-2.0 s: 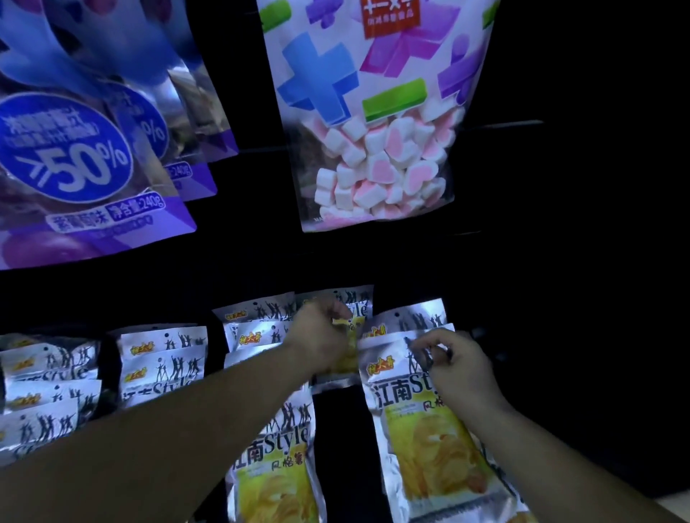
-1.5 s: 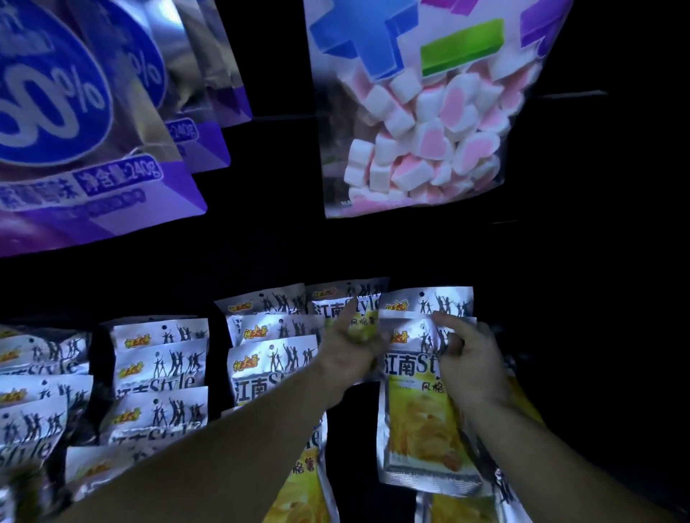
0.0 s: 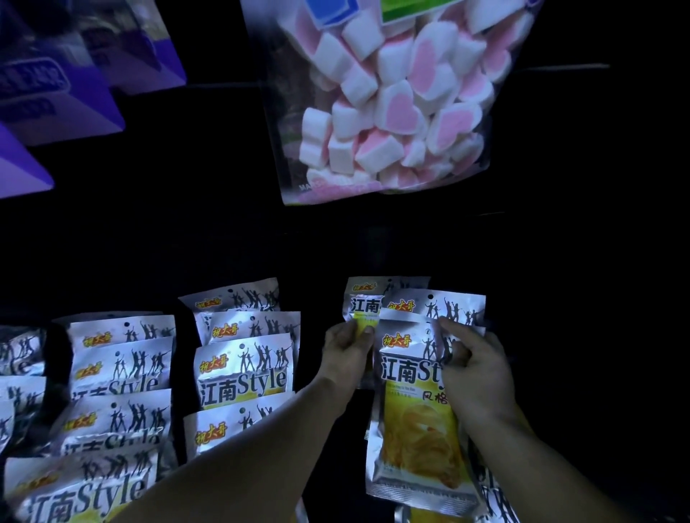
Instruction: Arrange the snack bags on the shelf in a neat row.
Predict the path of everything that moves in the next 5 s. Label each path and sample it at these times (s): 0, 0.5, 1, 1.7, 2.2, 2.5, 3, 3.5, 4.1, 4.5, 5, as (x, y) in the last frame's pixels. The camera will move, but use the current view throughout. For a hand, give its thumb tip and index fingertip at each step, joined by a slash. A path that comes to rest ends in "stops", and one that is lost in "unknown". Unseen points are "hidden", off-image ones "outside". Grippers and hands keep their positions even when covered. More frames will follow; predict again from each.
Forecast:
silver and yellow chip bag: (372, 324) (364, 301) (355, 305) (331, 276) stops
bunch of silver and yellow chip bags: (425, 404) (418, 404) (415, 404) (355, 356) (364, 381) (359, 378) (358, 379) (349, 375) (361, 392) (359, 433) (359, 433)
silver and yellow chip bag: (429, 517) (429, 517) (429, 517) (429, 517) (429, 517) (429, 517) (429, 517) (429, 517) (429, 517) outside outside
silver and yellow chip bag: hidden hidden hidden (491, 419) (491, 419) (491, 419) (491, 419) (491, 419) (491, 419) (526, 474) (517, 467)
left hand: (374, 327)/(362, 338) (351, 325)/(340, 298) (355, 330)/(341, 305) (342, 351)/(335, 284) (350, 373)/(352, 320) (375, 411)/(365, 337) (349, 430)/(374, 348) (360, 431)/(369, 349) (361, 430)/(373, 347) outside/(438, 497) outside
right hand: (454, 351)/(438, 321) (448, 346)/(427, 320) (447, 345)/(425, 316) (395, 314)/(377, 287) (378, 362)/(395, 299) (379, 361)/(398, 302) (387, 353)/(397, 305) (381, 347)/(390, 300) (395, 393)/(395, 342) (476, 490)/(466, 449) outside/(482, 476)

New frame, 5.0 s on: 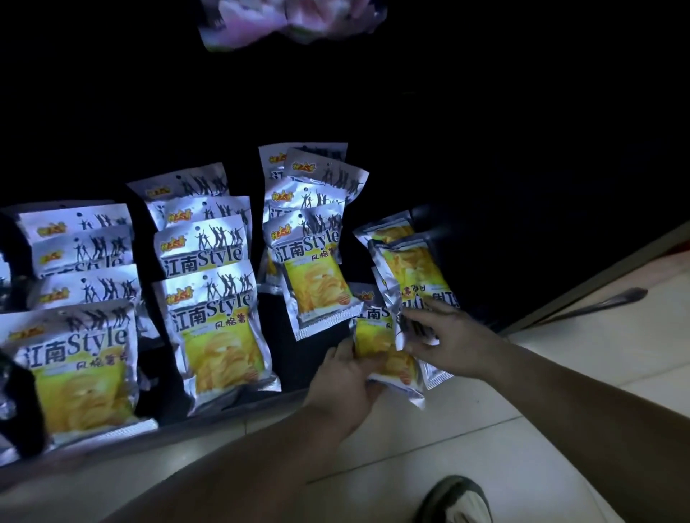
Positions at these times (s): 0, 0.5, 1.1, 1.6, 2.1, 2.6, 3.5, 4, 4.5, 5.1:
silver and yellow chip bag: (386, 345) (360, 395) (316, 450) (272, 435) (280, 403) (286, 392) hidden outside hidden (213, 458)
silver and yellow chip bag: (417, 280) (416, 305) (409, 304) (411, 299) (411, 295) (407, 296) (308, 484) (324, 408) (309, 385) (370, 375)
left hand: (382, 381)/(389, 352) (349, 392)/(365, 386) (303, 338)/(282, 334) (277, 348)/(288, 339) (280, 340)/(277, 329) (297, 331)/(279, 287) (314, 324)/(316, 312) (332, 310)/(309, 234) (301, 268)/(311, 272) (327, 308)/(344, 283)
right hand: (405, 343)/(401, 305) (390, 340)/(397, 344) (348, 395)/(347, 340) (395, 366)/(398, 340) (393, 373)/(388, 334) (409, 319)/(394, 311) (393, 250)/(361, 286) (362, 301)/(351, 217) (348, 297)/(357, 211) (419, 281)/(393, 194)

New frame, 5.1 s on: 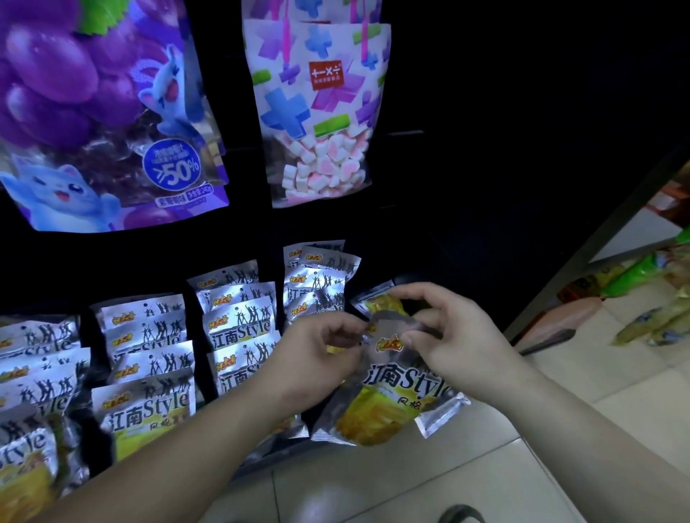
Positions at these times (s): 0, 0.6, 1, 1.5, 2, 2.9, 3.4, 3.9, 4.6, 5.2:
bunch of silver and yellow chip bags: (316, 291) (316, 291) (316, 291) (316, 291) (316, 291) (316, 291) (316, 291) (316, 291) (311, 317) (323, 315)
silver and yellow chip bag: (347, 399) (375, 406) (362, 422) (358, 428) (374, 398) (331, 378) hidden hidden hidden hidden
silver and yellow chip bag: (388, 386) (410, 395) (398, 418) (374, 431) (386, 401) (336, 383) hidden hidden hidden hidden
silver and yellow chip bag: (442, 410) (442, 410) (442, 410) (442, 410) (430, 361) (386, 363) (349, 427) (362, 428) (361, 366) (366, 311)
left hand: (362, 352)/(370, 338) (382, 347)/(370, 358) (384, 352)/(373, 365) (360, 372)/(348, 383) (366, 369)/(354, 379) (316, 341)/(327, 334) (350, 358)/(357, 358) (348, 353)/(324, 353) (320, 357)/(327, 340) (343, 348)/(331, 290)
right hand: (408, 333)/(391, 293) (418, 339)/(406, 292) (412, 350)/(408, 305) (442, 372)/(442, 380) (422, 384)/(445, 373) (417, 397)/(441, 364) (402, 379)/(419, 353) (401, 375)/(424, 369) (396, 325)/(382, 311) (394, 307)/(383, 293)

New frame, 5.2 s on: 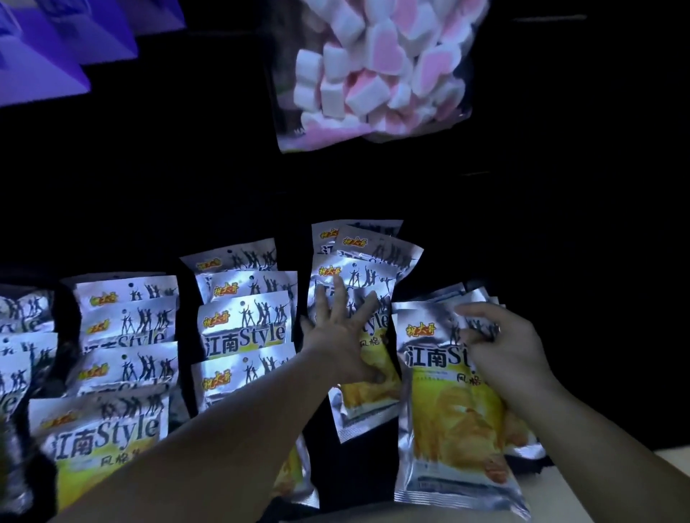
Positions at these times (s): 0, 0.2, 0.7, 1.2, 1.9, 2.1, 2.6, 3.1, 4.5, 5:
bunch of silver and yellow chip bags: (358, 332) (361, 339) (364, 344) (360, 342) (357, 343) (360, 348) (363, 334) stops
silver and yellow chip bag: (453, 408) (462, 413) (477, 419) (441, 422) (450, 414) (457, 420) (497, 432) (390, 474) (375, 509) (412, 512)
silver and yellow chip bag: hidden hidden hidden hidden hidden hidden hidden (456, 342) (484, 445) (573, 502)
left hand: (383, 380)/(374, 291) (386, 393)/(379, 305) (376, 411)/(384, 332) (373, 397)/(361, 317) (385, 398)/(359, 328) (382, 368)/(356, 313) (444, 343)/(442, 361) (350, 390)/(335, 405) (343, 417)/(338, 424) (375, 418)/(358, 440)
right hand: (471, 333)/(456, 309) (464, 333)/(449, 311) (487, 333)/(467, 309) (457, 334)/(439, 311) (463, 328)/(446, 304) (471, 329)/(451, 304) (519, 317)/(514, 293) (484, 359)/(463, 333) (491, 474)/(509, 499) outside/(638, 504)

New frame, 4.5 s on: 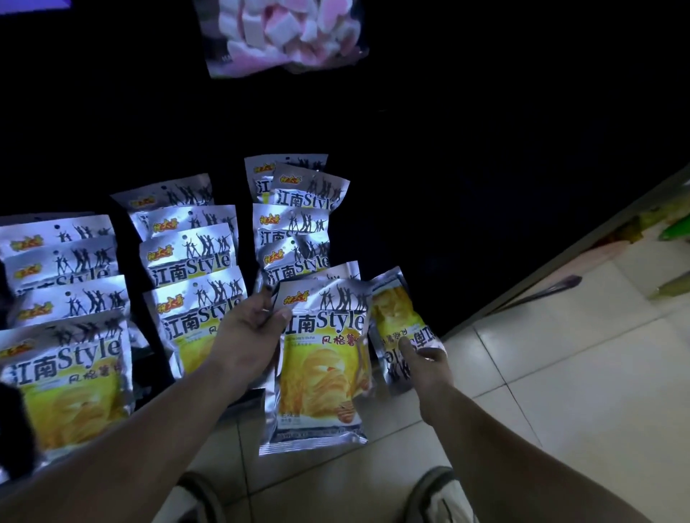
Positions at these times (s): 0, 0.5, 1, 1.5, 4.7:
silver and yellow chip bag: (318, 367) (342, 354) (335, 370) (323, 366) hidden
silver and yellow chip bag: (399, 329) (453, 344) (480, 412) (425, 427) (385, 262)
left hand: (288, 308)/(285, 314) (312, 296)/(300, 313) (310, 284)/(278, 307) (345, 270)/(336, 279) (350, 226)/(349, 217)
right hand: (401, 340)/(413, 356) (479, 352)/(477, 323) (475, 330)/(467, 308) (435, 302)/(428, 273) (372, 267)/(387, 235)

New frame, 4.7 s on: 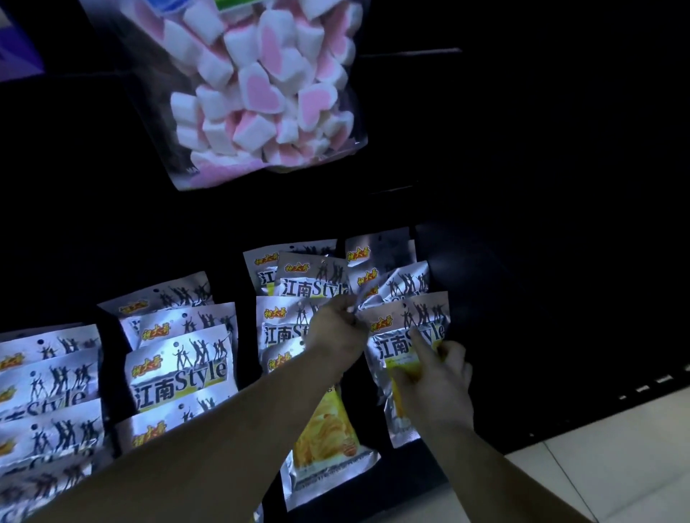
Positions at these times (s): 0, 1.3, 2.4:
bunch of silver and yellow chip bags: (305, 372) (306, 376) (320, 372)
left hand: (366, 320)/(364, 308) (322, 479)/(317, 421) (324, 445)/(307, 384)
right hand: (396, 370)/(412, 328) (347, 436)/(327, 393) (332, 418)/(329, 375)

